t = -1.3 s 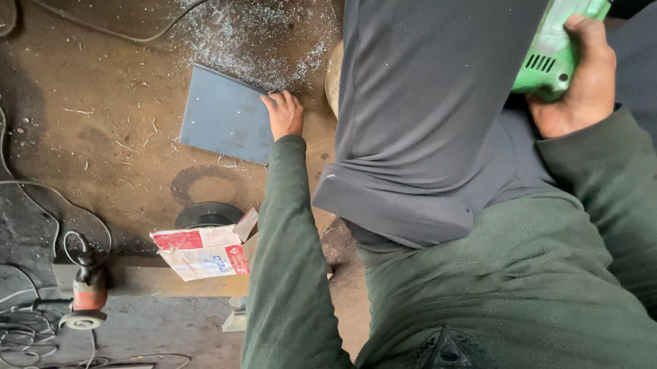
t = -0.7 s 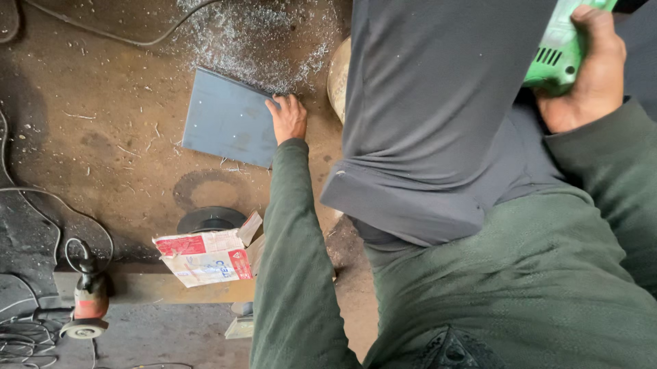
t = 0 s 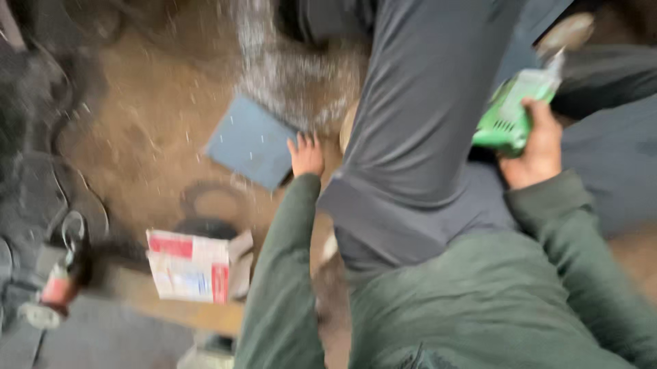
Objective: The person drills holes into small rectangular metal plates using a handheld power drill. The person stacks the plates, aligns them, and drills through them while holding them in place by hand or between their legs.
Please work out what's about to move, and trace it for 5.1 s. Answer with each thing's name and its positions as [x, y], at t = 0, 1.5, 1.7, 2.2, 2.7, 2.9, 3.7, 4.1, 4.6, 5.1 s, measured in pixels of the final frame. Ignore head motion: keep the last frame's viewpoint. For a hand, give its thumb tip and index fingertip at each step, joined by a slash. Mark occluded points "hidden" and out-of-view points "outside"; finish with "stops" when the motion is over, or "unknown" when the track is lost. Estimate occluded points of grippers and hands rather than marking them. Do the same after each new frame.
green power drill: [513, 111] [544, 151] [538, 151] [523, 145] [500, 145] [503, 153] [567, 175] [540, 165] [541, 156] [539, 156]
drilled blue-gray metal plate: [251, 141] hidden hidden hidden hidden hidden hidden hidden [386, 190] [386, 190]
left hand: [317, 149]/[313, 129] [327, 51]/[308, 40] [334, 50]/[315, 38] [372, 59]/[355, 42] [454, 130]/[442, 108] [493, 151]/[487, 127] [550, 215]/[541, 191] [568, 202]/[531, 189] [567, 195]/[536, 183] [562, 192]/[531, 181]
right hand: [527, 104]/[513, 93] [561, 140]/[550, 133] [555, 140]/[544, 136] [542, 134]/[532, 129] [517, 140]/[507, 137] [510, 151]/[495, 145] [581, 164]/[559, 159] [554, 158]/[536, 167] [556, 155]/[540, 150] [553, 155]/[538, 149]

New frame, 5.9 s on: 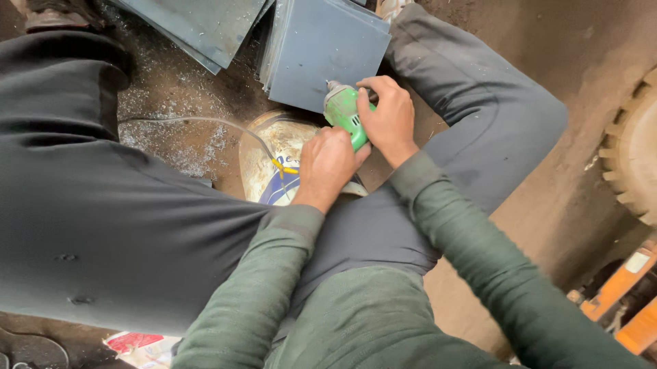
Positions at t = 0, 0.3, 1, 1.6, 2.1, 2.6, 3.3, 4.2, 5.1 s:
green power drill: [346, 113] [341, 108] [337, 107] [341, 104] [342, 103] [342, 99] [343, 108] [350, 103] [344, 100]
left hand: [368, 148]/[344, 145] [373, 152]/[344, 146] [376, 150]/[347, 147] [377, 152]/[348, 146] [378, 150]/[349, 144] [379, 144]/[350, 141] [373, 141]/[354, 139] [373, 140]/[350, 130] [373, 130]/[354, 131]
right hand: [362, 93]/[361, 87] [361, 107]/[346, 96] [356, 110]/[351, 107] [361, 112]/[355, 108] [362, 111]/[357, 107] [361, 107]/[357, 104] [360, 91]/[357, 84] [363, 98]/[360, 84] [357, 87]/[353, 76]

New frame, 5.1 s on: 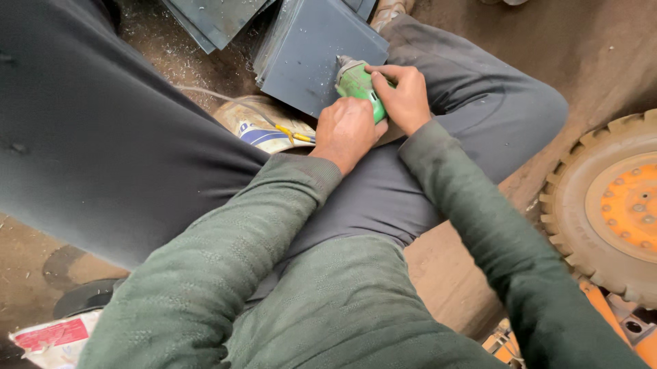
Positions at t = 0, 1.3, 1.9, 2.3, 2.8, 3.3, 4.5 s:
green power drill: [358, 88] [361, 74] [364, 70] [363, 70] [362, 72] [365, 62] [377, 78]
left hand: [384, 122]/[363, 123] [407, 128]/[376, 127] [412, 125]/[380, 125] [409, 125]/[378, 125] [409, 124]/[378, 125] [411, 111]/[377, 110] [406, 122]/[376, 113]
right hand: [374, 75]/[370, 66] [379, 78]/[376, 70] [383, 75]/[379, 66] [380, 79]/[376, 68] [379, 81]/[376, 72] [382, 65]/[380, 61] [391, 70]/[387, 42]

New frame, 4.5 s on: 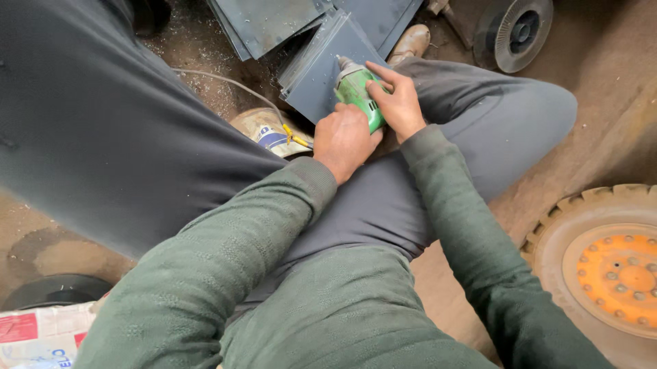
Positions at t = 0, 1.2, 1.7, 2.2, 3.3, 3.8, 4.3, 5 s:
green power drill: [356, 92] [357, 89] [355, 88] [355, 85] [352, 64] [346, 33] [351, 34] [352, 40]
left hand: [380, 131]/[354, 122] [379, 123]/[354, 118] [378, 123]/[351, 117] [379, 121]/[355, 118] [389, 105]/[362, 105] [391, 86]/[358, 81] [401, 73]/[368, 78] [401, 75]/[375, 85]
right hand: [368, 87]/[366, 66] [368, 79]/[365, 68] [366, 79]/[364, 69] [367, 76]/[363, 65] [359, 68]/[363, 61] [363, 42]/[359, 33] [367, 37]/[367, 30] [367, 40]/[368, 34]

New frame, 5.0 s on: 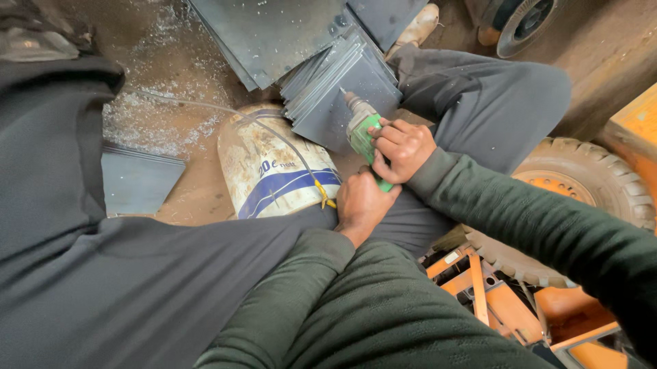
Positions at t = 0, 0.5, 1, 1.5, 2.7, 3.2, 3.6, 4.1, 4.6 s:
green power drill: [364, 132] [365, 134] [363, 134] [360, 129] [374, 150] [372, 150] [365, 144] [360, 136] [355, 130]
left hand: [400, 184]/[373, 180] [400, 187]/[373, 181] [399, 186]/[373, 182] [393, 181]/[365, 171] [389, 193]/[362, 181] [389, 193]/[361, 183] [388, 189]/[364, 184] [390, 180]/[362, 169] [390, 180]/[362, 171]
right hand: [377, 149]/[380, 143] [379, 152]/[380, 146] [376, 153]/[377, 145] [374, 145]/[373, 136] [379, 146]/[384, 120] [379, 144]/[382, 121] [380, 134]/[381, 127] [375, 136]/[378, 135] [366, 142]/[370, 136]

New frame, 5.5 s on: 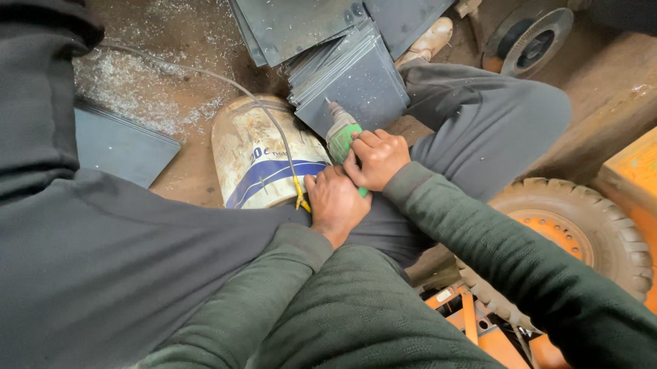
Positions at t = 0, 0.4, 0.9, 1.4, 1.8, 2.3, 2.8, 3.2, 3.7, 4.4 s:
green power drill: [344, 141] [343, 142] [346, 141] [344, 140] [344, 136] [346, 141] [363, 168] [353, 208] [302, 233] [300, 216]
left hand: [367, 190]/[348, 179] [368, 191]/[349, 179] [367, 190]/[349, 179] [364, 189]/[348, 178] [363, 188]/[346, 177] [354, 186]/[339, 173] [356, 215]/[342, 191] [320, 243]/[321, 213] [345, 113]/[336, 107] [291, 78]/[285, 84]
right hand: [351, 156]/[358, 151] [350, 157]/[357, 152] [351, 157]/[359, 153] [349, 157]/[357, 154] [349, 153]/[356, 148] [359, 140]/[364, 144] [390, 142]/[366, 139] [367, 194]/[351, 186] [325, 225]/[321, 207] [311, 213]/[313, 201]

